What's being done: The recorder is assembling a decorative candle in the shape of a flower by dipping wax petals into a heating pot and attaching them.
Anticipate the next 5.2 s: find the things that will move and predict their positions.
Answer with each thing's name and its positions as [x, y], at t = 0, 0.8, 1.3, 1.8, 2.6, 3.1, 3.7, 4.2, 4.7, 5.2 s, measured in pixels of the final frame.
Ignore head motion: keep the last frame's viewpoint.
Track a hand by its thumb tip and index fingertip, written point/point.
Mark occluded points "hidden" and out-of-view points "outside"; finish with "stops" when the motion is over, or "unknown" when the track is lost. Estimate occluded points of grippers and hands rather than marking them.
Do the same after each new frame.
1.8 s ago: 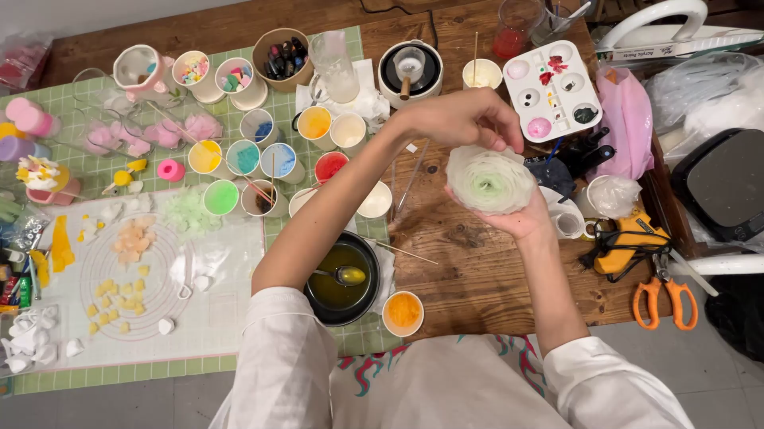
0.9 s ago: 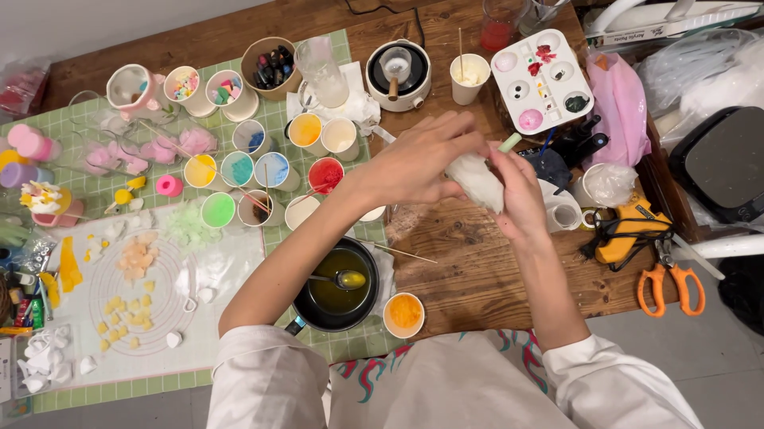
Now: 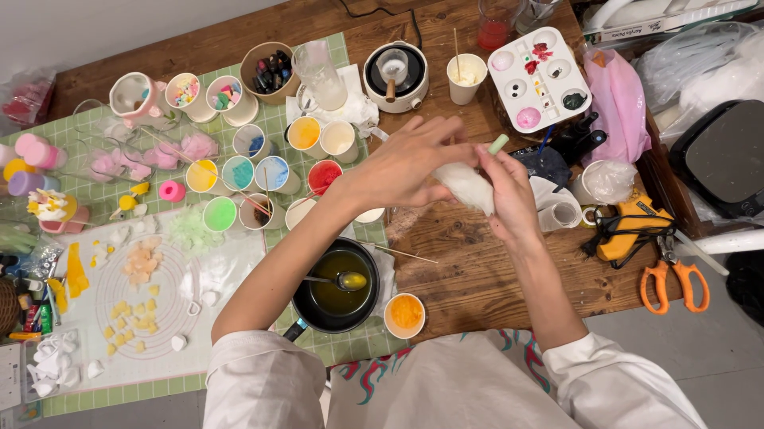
left hand: [448, 202]/[473, 161] [441, 223]/[470, 149] [448, 234]/[454, 163] [456, 224]/[447, 162] [467, 204]/[457, 144] [464, 185]/[446, 160] [464, 186]/[451, 160] [471, 191]/[459, 160] [480, 220]/[455, 171] [469, 198]/[463, 154]

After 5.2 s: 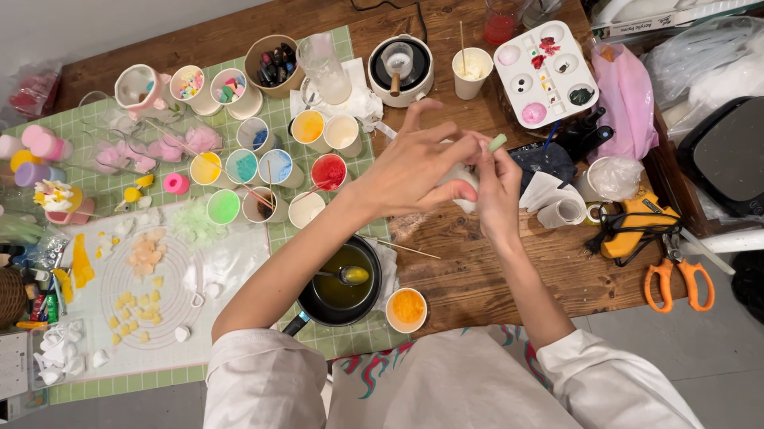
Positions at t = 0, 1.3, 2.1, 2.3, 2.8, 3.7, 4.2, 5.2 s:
white and green wax flower candle: [462, 187] [455, 180] [465, 171] [461, 173] [436, 178] [339, 198] [334, 212] [319, 221]
left hand: [475, 195]/[469, 150] [463, 126]/[460, 121] [408, 96]/[435, 122] [407, 98]/[434, 121] [368, 122]/[402, 137] [294, 184]/[303, 168] [264, 214]/[273, 188] [248, 226]/[253, 200]
right hand: [483, 145]/[466, 136] [477, 149]/[450, 146] [483, 149]/[455, 140] [481, 148]/[448, 144] [453, 149]/[418, 148] [351, 175]/[309, 180] [342, 201]/[315, 201] [325, 194]/[299, 196]

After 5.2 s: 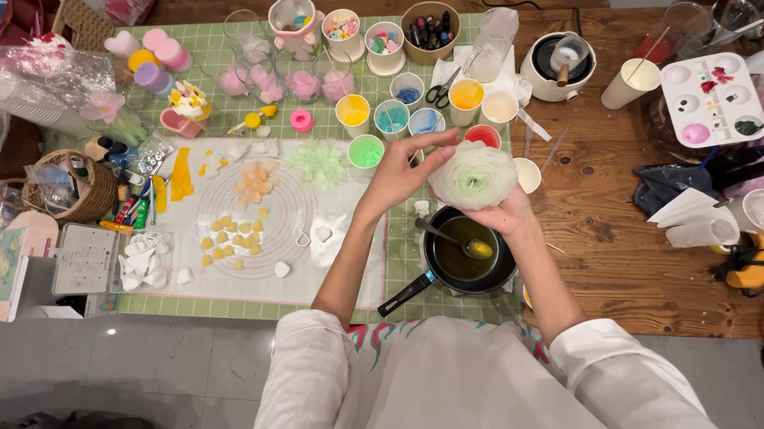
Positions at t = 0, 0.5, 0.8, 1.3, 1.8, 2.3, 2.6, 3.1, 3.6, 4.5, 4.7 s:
white and green wax flower candle: [474, 176] [473, 188] [466, 189] [451, 186] [461, 172] [432, 160] [418, 168] [423, 167] [451, 172] [505, 193] [551, 192]
thin white wax petal: [211, 161] [211, 161] [211, 161] [211, 161] [211, 161] [211, 161] [190, 173] [181, 179] [276, 192] [431, 122] [527, 87]
left hand: [451, 154]/[458, 131] [448, 174]/[456, 151] [371, 151]/[362, 154] [340, 231]/[344, 231] [373, 247]/[374, 232] [211, 167]/[209, 167] [212, 180]/[199, 179] [196, 181]/[192, 180] [274, 193]/[273, 184] [418, 124]/[417, 115] [510, 87]/[513, 81]
right hand: [493, 150]/[460, 147] [482, 162]/[457, 161] [475, 165]/[448, 163] [457, 161]/[435, 160] [467, 147]/[439, 150] [438, 134]/[412, 140] [420, 146]/[401, 152] [423, 146]/[403, 149] [455, 147]/[429, 154] [527, 173]/[491, 169] [575, 167]/[529, 163]

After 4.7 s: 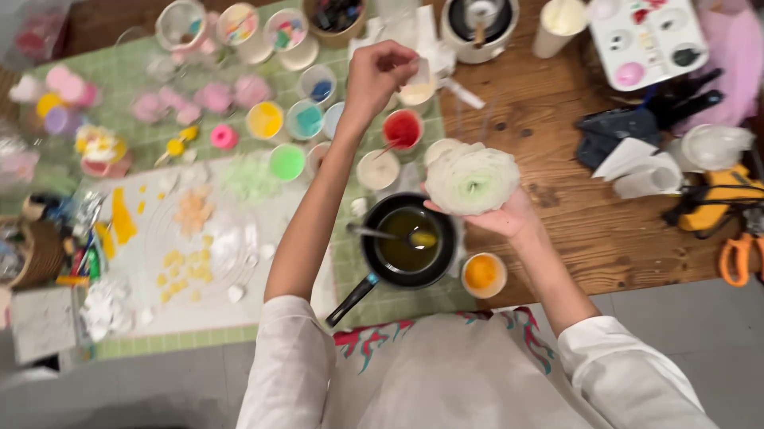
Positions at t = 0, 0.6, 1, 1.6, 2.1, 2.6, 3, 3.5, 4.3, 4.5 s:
white and green wax flower candle: [472, 179] [546, 141] [542, 128] [525, 128] [527, 108] [495, 144] [489, 170] [497, 168] [497, 154] [496, 152]
thin white wax petal: [418, 72] outside outside outside outside [502, 82] [498, 147] [511, 157] [513, 129] [510, 127]
left hand: [414, 66]/[415, 59] outside outside outside outside [492, 67]/[490, 61] [494, 122]/[500, 114] [511, 136]/[514, 127] [510, 117]/[513, 111] [506, 113]/[512, 110]
right hand: [490, 148]/[445, 150] [564, 122]/[534, 116] [563, 105]/[529, 106] [544, 110]/[521, 110] [547, 74]/[517, 74] [523, 106]/[486, 105] [514, 131]/[460, 138] [512, 126]/[463, 139] [515, 119]/[470, 126] [516, 116]/[468, 127]

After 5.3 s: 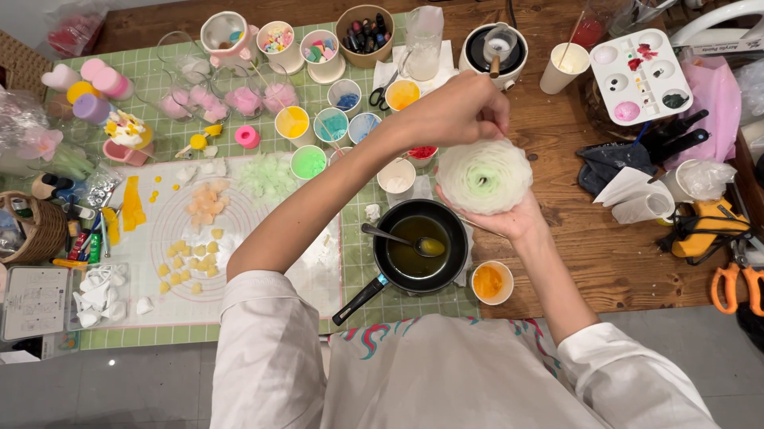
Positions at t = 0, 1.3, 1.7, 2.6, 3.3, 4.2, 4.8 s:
white and green wax flower candle: [483, 175] [488, 163] [492, 159] [491, 163] [489, 162] [483, 149] [478, 148]
thin white wax petal: [500, 142] [501, 130] [502, 125] [504, 130] [504, 130] [486, 113] hidden
left hand: [494, 133]/[501, 132] [498, 122]/[506, 110] [499, 117]/[502, 112] [502, 121]/[504, 119] [502, 122]/[502, 120] [484, 100]/[482, 103] [459, 114]/[464, 108]
right hand: [505, 146]/[461, 151] [502, 138]/[468, 135] [511, 136]/[474, 131] [511, 135]/[477, 135] [509, 136]/[476, 135] [509, 129]/[472, 124] [498, 121]/[459, 121]

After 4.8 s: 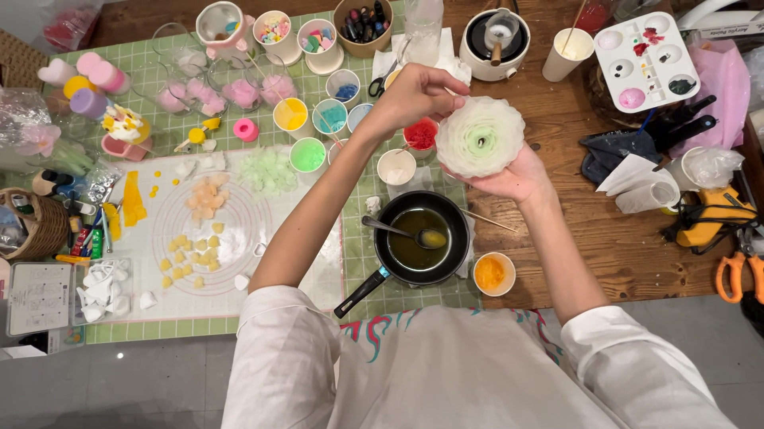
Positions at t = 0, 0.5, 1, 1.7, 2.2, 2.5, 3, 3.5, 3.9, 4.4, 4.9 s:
white and green wax flower candle: [480, 137] [490, 142] [494, 144] [503, 163] [508, 175] [503, 174] [497, 166] [489, 146] [479, 133] stops
left hand: [460, 103]/[465, 96] [460, 121]/[472, 104] [466, 121]/[475, 109] [469, 157]/[493, 139] [491, 161]/[496, 152] [492, 161]/[504, 148] [481, 142]/[490, 135] [473, 112]/[477, 109] [486, 86]/[487, 83] [479, 86]/[482, 85] [479, 92]/[484, 93]
right hand: [500, 110]/[460, 110] [516, 108]/[463, 117] [513, 116]/[471, 119] [521, 129]/[484, 128] [533, 151]/[492, 136] [526, 149]/[509, 150] [516, 133]/[472, 122] [502, 120]/[469, 116] [499, 107]/[468, 101] [498, 107]/[466, 101] [494, 112]/[464, 107]

